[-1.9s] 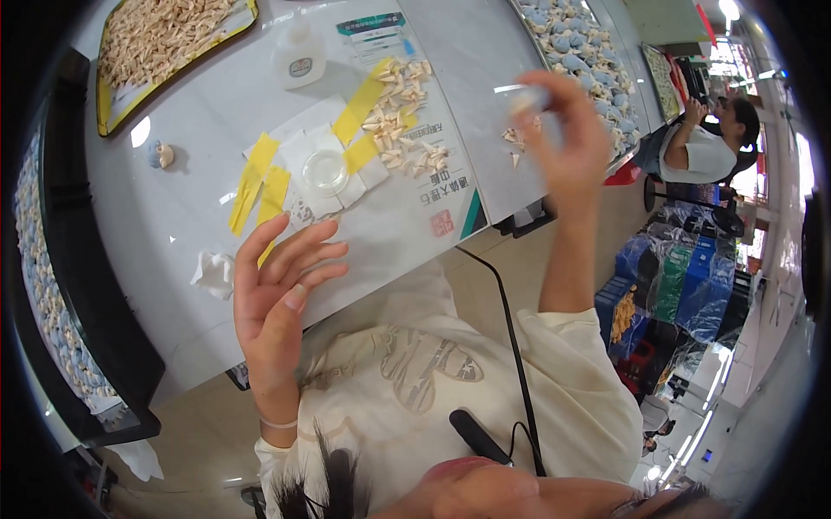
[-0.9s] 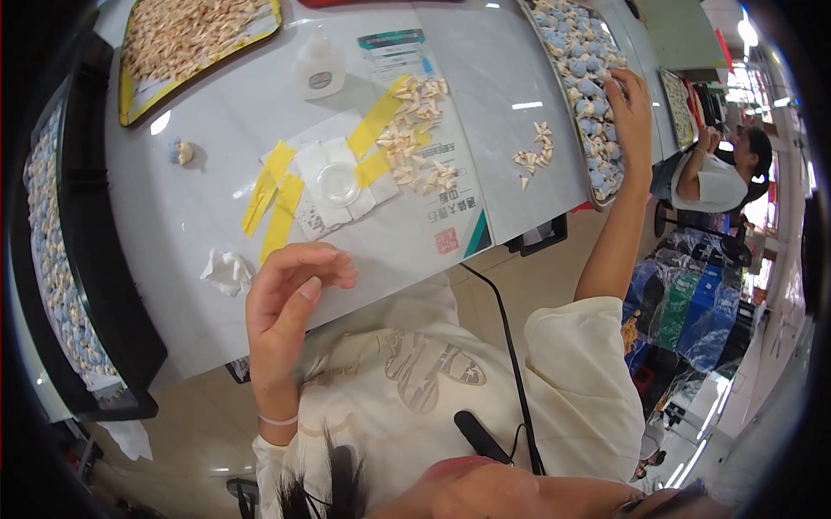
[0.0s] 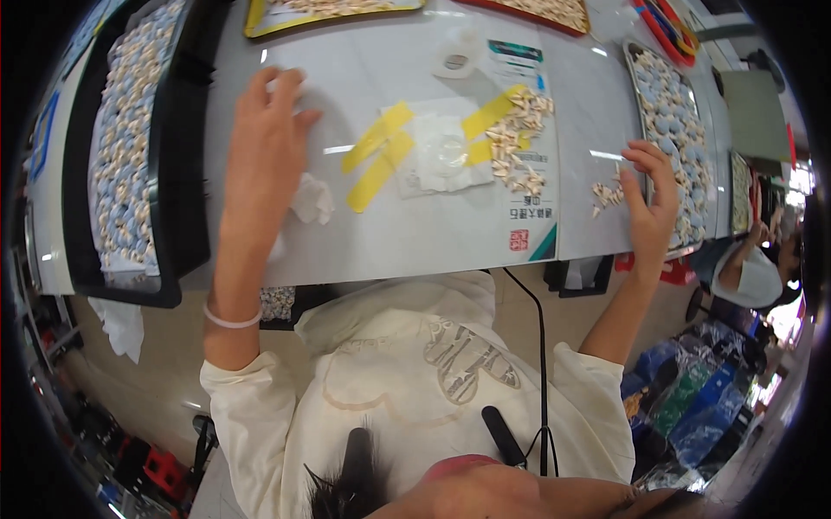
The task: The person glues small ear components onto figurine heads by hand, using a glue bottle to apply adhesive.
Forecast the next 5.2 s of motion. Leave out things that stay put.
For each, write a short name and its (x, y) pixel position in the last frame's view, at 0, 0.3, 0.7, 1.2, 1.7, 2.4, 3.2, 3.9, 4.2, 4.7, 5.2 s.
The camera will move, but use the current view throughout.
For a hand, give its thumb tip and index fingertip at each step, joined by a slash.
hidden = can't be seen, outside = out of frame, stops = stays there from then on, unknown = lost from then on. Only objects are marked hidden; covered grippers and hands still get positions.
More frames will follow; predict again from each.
blue-haired figurine head: (300, 125) (298, 142) (398, 250) (402, 210) (393, 207) (388, 204) (380, 207) (382, 208) (391, 211) (390, 201) (385, 203)
small cream figurine ear: hidden hidden hidden hidden hidden (601, 167) (550, 164) (548, 161) (534, 144) (484, 151) (471, 142)
left hand: (307, 113)/(302, 83) (313, 157)/(302, 132) (402, 280)/(397, 244) (403, 230)/(394, 196) (391, 228)/(385, 191) (384, 228)/(391, 182) (369, 227)/(396, 189) (388, 240)/(395, 188) (405, 257)/(406, 184) (395, 246)/(413, 198) (385, 241)/(406, 197)
right hand: (632, 170)/(634, 154) (639, 179)/(641, 167) (611, 196)/(614, 183) (622, 180)/(626, 178) (624, 176)/(621, 163) (607, 166)/(611, 151) (551, 168)/(548, 152) (544, 169)/(556, 152) (539, 147)/(539, 129) (498, 152)/(497, 138) (486, 137)/(487, 127)

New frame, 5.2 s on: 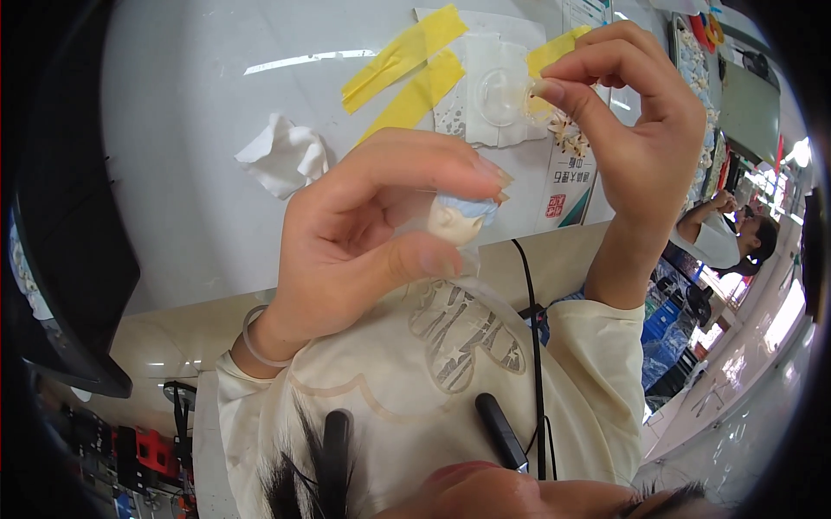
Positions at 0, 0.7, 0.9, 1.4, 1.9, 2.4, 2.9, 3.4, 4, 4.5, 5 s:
blue-haired figurine head: (460, 217) (464, 231) (474, 252) (479, 274) (463, 264) (437, 214) (447, 221) (453, 246) (456, 234) (464, 225) (462, 231)
small cream figurine ear: (535, 90) (516, 260) (502, 259) (492, 267) (483, 256) (451, 225) (475, 229) hidden hidden hidden hidden
small cream figurine ear: hidden hidden hidden hidden hidden hidden (578, 92) (639, 127) (559, 106) (550, 103) (535, 234)
left hand: (467, 296)/(467, 184) (461, 290)/(470, 191) (469, 301)/(481, 218) (466, 275)/(493, 254) (459, 273)/(478, 251) (442, 269)/(421, 162) (450, 263)/(436, 162) (453, 289)/(464, 204) (445, 264)/(468, 202) (471, 287)/(469, 190) (452, 274)/(473, 193)
right hand: (558, 89)/(569, 79) (508, 271)/(548, 241) (496, 271)/(530, 239) (470, 271)/(528, 266) (472, 252)/(515, 253) (626, 129)/(633, 119) (596, 97)/(600, 89) (642, 129)/(651, 114) (580, 117)/(590, 99) (577, 102)/(581, 91) (539, 242)/(565, 207)

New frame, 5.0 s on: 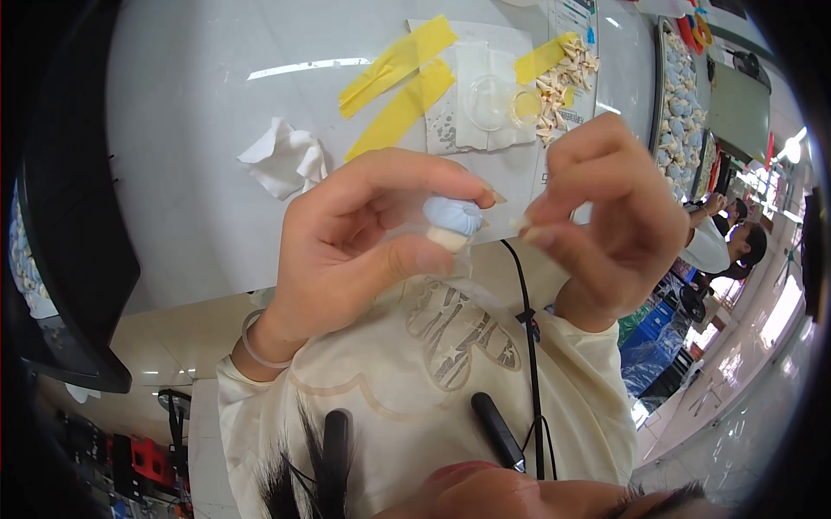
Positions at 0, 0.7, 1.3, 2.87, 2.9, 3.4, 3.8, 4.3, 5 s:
blue-haired figurine head: (452, 222) (457, 240) (459, 244) (456, 225) (454, 224) (447, 225) (456, 231) (445, 227) (427, 236)
small cream figurine ear: (521, 223) (483, 239) (484, 245) (479, 227) (478, 227) (471, 230) (478, 240) hidden hidden
left hand: (443, 263)/(460, 186) (460, 289)/(455, 206) (445, 264)/(467, 213) (442, 247)/(459, 186) (441, 247)/(459, 186) (437, 241)/(445, 192) (442, 251)/(456, 192) (425, 242)/(475, 171) (403, 247)/(457, 190)
right hand: (525, 231)/(548, 197) (485, 241)/(506, 226) (472, 250)/(509, 226) (476, 220)/(498, 217) (474, 222)/(497, 220) (463, 231)/(513, 230) (476, 243)/(506, 228) (420, 277)/(436, 185) (411, 272)/(418, 204)

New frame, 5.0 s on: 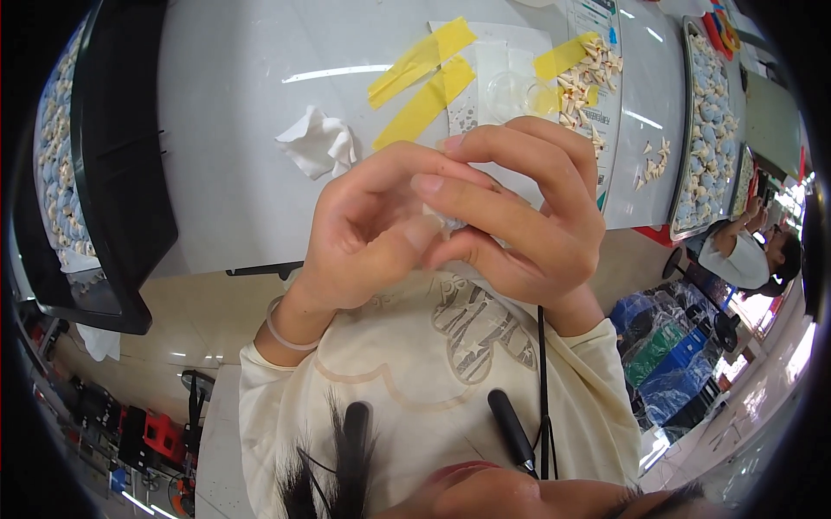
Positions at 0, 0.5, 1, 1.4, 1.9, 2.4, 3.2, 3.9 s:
blue-haired figurine head: (444, 215) (454, 213) (455, 213) (467, 212) (464, 209) (554, 205) hidden hidden
small cream figurine ear: (457, 232) (454, 232) (452, 233) (491, 233) (491, 223) hidden hidden hidden
left hand: (422, 226)/(474, 175) (421, 223)/(479, 160) (420, 230)/(483, 164) (448, 235)/(469, 163) (453, 239)/(456, 170) (478, 248)/(465, 129) (456, 206)/(478, 189) unknown
right hand: (428, 250)/(435, 183) (433, 252)/(446, 169) (436, 247)/(442, 176) (464, 268)/(483, 164) (464, 258)/(483, 178) (548, 231)/(569, 174) (711, 138)/(722, 129) (727, 148)/(728, 139)

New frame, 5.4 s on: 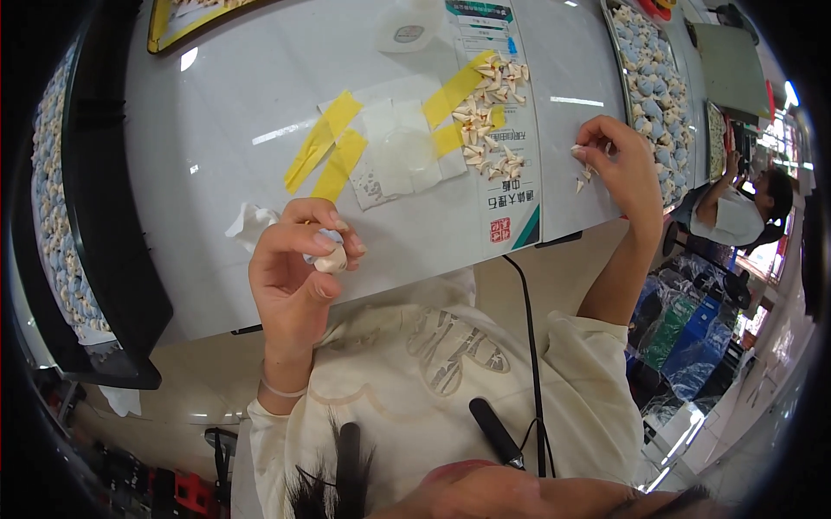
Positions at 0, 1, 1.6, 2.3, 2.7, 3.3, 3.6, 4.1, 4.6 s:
blue-haired figurine head: (328, 252) (344, 258) (349, 259) (356, 277) (366, 292) (394, 307) (392, 306) (375, 293) (375, 288)
small cream figurine ear: (576, 151) (507, 121) (440, 151) (434, 233) (399, 294) (412, 301) (413, 300) (397, 291) (394, 289)
left hand: (325, 291)/(324, 248) (339, 286)/(344, 222) (353, 308)/(348, 242) (350, 323)/(358, 246) (367, 341)/(367, 267) (400, 324)/(383, 297) (402, 324)/(384, 296) (388, 335)/(373, 266) (376, 314)/(376, 256)
right hand: (586, 152)/(591, 142) (522, 113)/(519, 103) (459, 141)/(454, 122) (437, 244)/(460, 212) (402, 296)/(407, 279) (399, 309)/(429, 296) (400, 305)/(434, 296) (410, 284)/(406, 279) (412, 292)/(404, 283)

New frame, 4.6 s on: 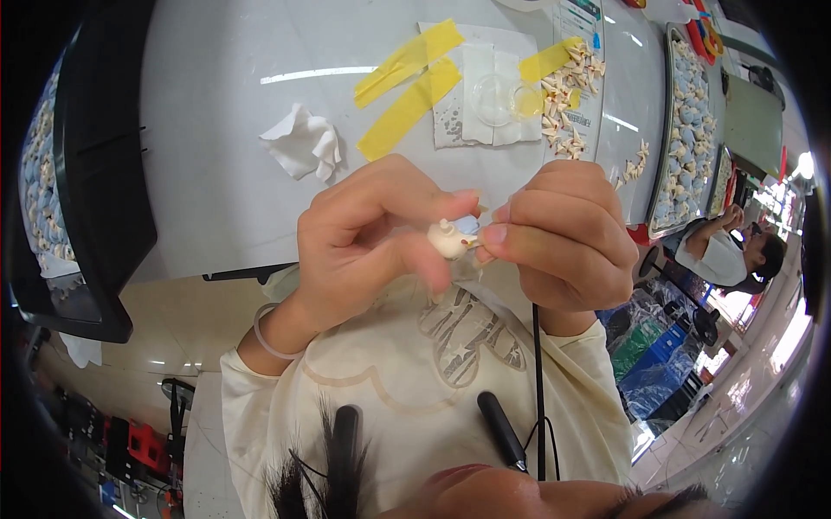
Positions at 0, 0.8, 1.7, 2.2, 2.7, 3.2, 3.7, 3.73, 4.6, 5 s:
blue-haired figurine head: (453, 236) (433, 213) (432, 197) (434, 210) (440, 212) (431, 206) (438, 197) (438, 195) (428, 210) (432, 204)
small cream figurine ear: (473, 241) (451, 227) hidden hidden hidden hidden hidden hidden hidden hidden
small cream figurine ear: hidden (594, 91) (609, 113) (593, 109) (591, 111) (604, 124) (621, 143) (619, 141) (521, 96) (540, 106)
left hand: (449, 268)/(460, 200) (437, 241)/(457, 174) (435, 232)/(455, 173) (427, 243)/(439, 177) (428, 250)/(435, 183) (422, 268)/(424, 170) (440, 237)/(429, 166) (437, 233)/(432, 163) (429, 263)/(437, 180) (449, 265)/(446, 167)
right hand: (485, 249)/(496, 235) (607, 100)/(609, 91) (622, 115)/(625, 110) (615, 117)/(620, 103) (601, 115)/(605, 104) (625, 127)/(620, 112) (615, 155)/(627, 130) (614, 154)/(625, 129) (545, 97)/(550, 79) (565, 98)/(570, 81)

